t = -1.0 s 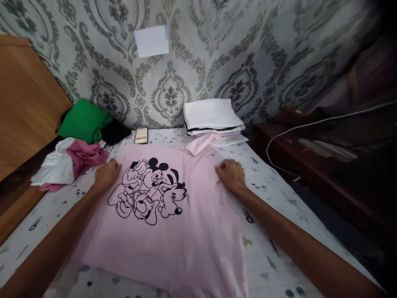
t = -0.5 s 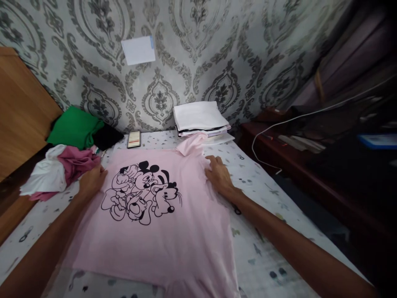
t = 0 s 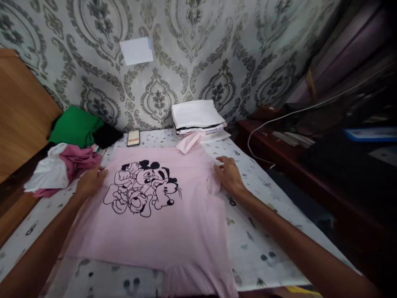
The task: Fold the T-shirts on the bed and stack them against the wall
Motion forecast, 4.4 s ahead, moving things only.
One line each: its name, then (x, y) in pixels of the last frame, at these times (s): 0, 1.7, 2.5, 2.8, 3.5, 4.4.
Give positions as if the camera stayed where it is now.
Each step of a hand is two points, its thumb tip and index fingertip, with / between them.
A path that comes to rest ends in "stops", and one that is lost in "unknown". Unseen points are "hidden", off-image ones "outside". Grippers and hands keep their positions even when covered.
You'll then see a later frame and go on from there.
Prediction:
pink cartoon-print T-shirt: (156, 204) (158, 212) (159, 207) (160, 206) (157, 212) (151, 220)
left hand: (107, 171)/(103, 172) (59, 236)/(59, 233) (125, 161)/(124, 154) (130, 151)/(133, 146) (113, 164)/(113, 166) (111, 180)/(113, 180)
right hand: (215, 166)/(214, 160) outside/(237, 286) (205, 157)/(203, 156) (197, 139)/(197, 133) (210, 181)/(207, 187) (223, 171)/(220, 172)

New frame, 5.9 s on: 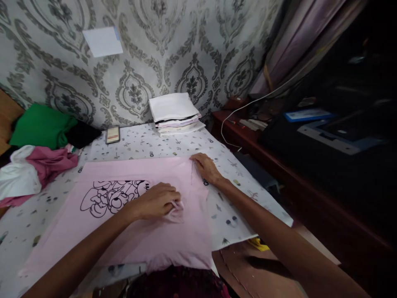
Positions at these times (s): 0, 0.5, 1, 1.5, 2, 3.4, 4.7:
pink cartoon-print T-shirt: (130, 207) (133, 207) (134, 205) (141, 202) stops
left hand: (171, 204)/(174, 209) (149, 246)/(166, 250) (148, 223)/(151, 224) (130, 167)/(127, 170) (126, 161)/(124, 165) (126, 165)/(123, 166) (152, 187)/(156, 175)
right hand: (197, 161)/(189, 160) (198, 162)/(191, 164) (185, 168)/(183, 171) (180, 177)/(183, 179) (180, 164)/(184, 169) (181, 174)/(186, 175) (184, 182)/(176, 182)

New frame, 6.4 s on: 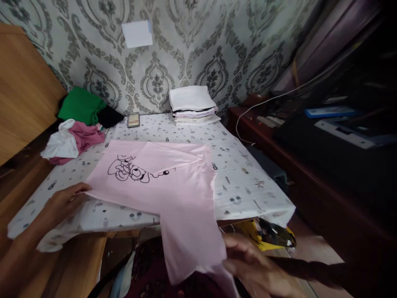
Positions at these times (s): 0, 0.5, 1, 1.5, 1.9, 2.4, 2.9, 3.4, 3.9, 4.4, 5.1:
pink cartoon-print T-shirt: (158, 175) (153, 163) (153, 163) (154, 162) (152, 161) (153, 160) (155, 159) (163, 161) (159, 157) (153, 160) (159, 160)
left hand: (87, 192)/(90, 190) (104, 164)/(102, 164) (102, 167)/(100, 166) (102, 160)/(99, 159) (178, 160)/(182, 164) (156, 135)/(154, 133) (160, 133)/(161, 128) (194, 150)/(193, 152) (188, 139)/(189, 139) (162, 137)/(165, 138) (154, 139)/(154, 139)

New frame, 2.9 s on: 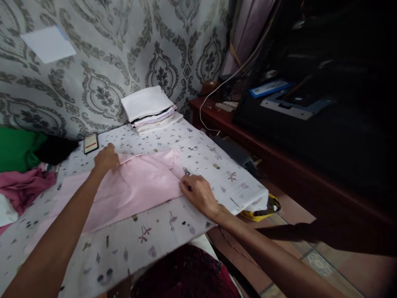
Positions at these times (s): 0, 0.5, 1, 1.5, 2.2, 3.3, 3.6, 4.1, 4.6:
left hand: (118, 154)/(120, 147) (158, 164)/(158, 166) (148, 154)/(150, 152) (122, 157)/(127, 156) (99, 173)/(103, 171) (109, 173)/(109, 176) (92, 176)/(96, 172) (116, 197)/(112, 181) (109, 200)/(108, 183)
right hand: (182, 183)/(183, 189) (191, 174)/(183, 175) (173, 182)/(170, 183) (157, 173)/(154, 171) (158, 170)/(161, 166) (156, 169)/(159, 166) (158, 167)/(162, 164) (147, 195)/(145, 179) (160, 185)/(159, 168)

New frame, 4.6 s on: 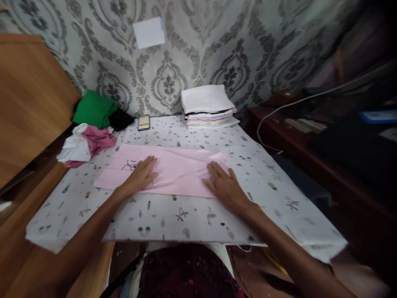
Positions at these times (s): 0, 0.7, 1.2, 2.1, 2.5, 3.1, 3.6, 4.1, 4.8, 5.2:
left hand: (155, 173)/(155, 160) (105, 170)/(106, 170) (108, 165)/(110, 165) (113, 162)/(115, 161) (148, 168)/(149, 170) (150, 164)/(151, 166) (163, 160)/(165, 163) unknown
right hand: (203, 179)/(205, 163) (157, 185)/(154, 175) (165, 169)/(164, 163) (178, 154)/(179, 153) (192, 161)/(199, 165) (198, 158)/(201, 163) (209, 168)/(204, 158) (211, 160)/(214, 165) (184, 166)/(180, 164) (188, 170)/(180, 166)

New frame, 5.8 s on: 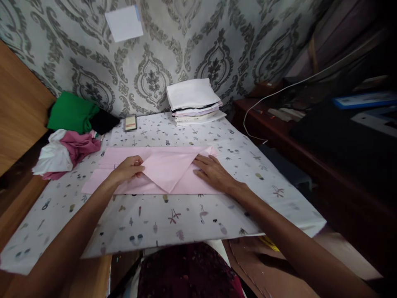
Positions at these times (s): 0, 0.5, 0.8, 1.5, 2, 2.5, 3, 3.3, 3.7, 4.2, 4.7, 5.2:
pink cartoon-print T-shirt: (155, 171) (155, 171) (156, 171) (154, 172) (157, 172) (156, 172) (157, 172) (158, 170) (157, 171) (160, 172) (156, 170) (171, 171)
left hand: (147, 170)/(143, 169) (166, 187)/(163, 187) (155, 183)/(157, 187) (138, 167)/(139, 167) (138, 162)/(138, 164) (131, 165)/(133, 165) (89, 180)/(87, 183) (92, 179)/(90, 183) (90, 177)/(88, 182) (94, 181)/(88, 187) (103, 175)/(101, 177) (146, 188)/(151, 187)
right hand: (195, 170)/(187, 161) (201, 165)/(198, 163) (201, 165)/(198, 162) (172, 189)/(166, 183) (160, 198)/(154, 195) (156, 200)/(148, 196) (125, 172)/(122, 172) (111, 162)/(109, 164) (111, 162)/(110, 166) (115, 154)/(111, 151) (120, 145)/(116, 141) (159, 153)/(155, 153)

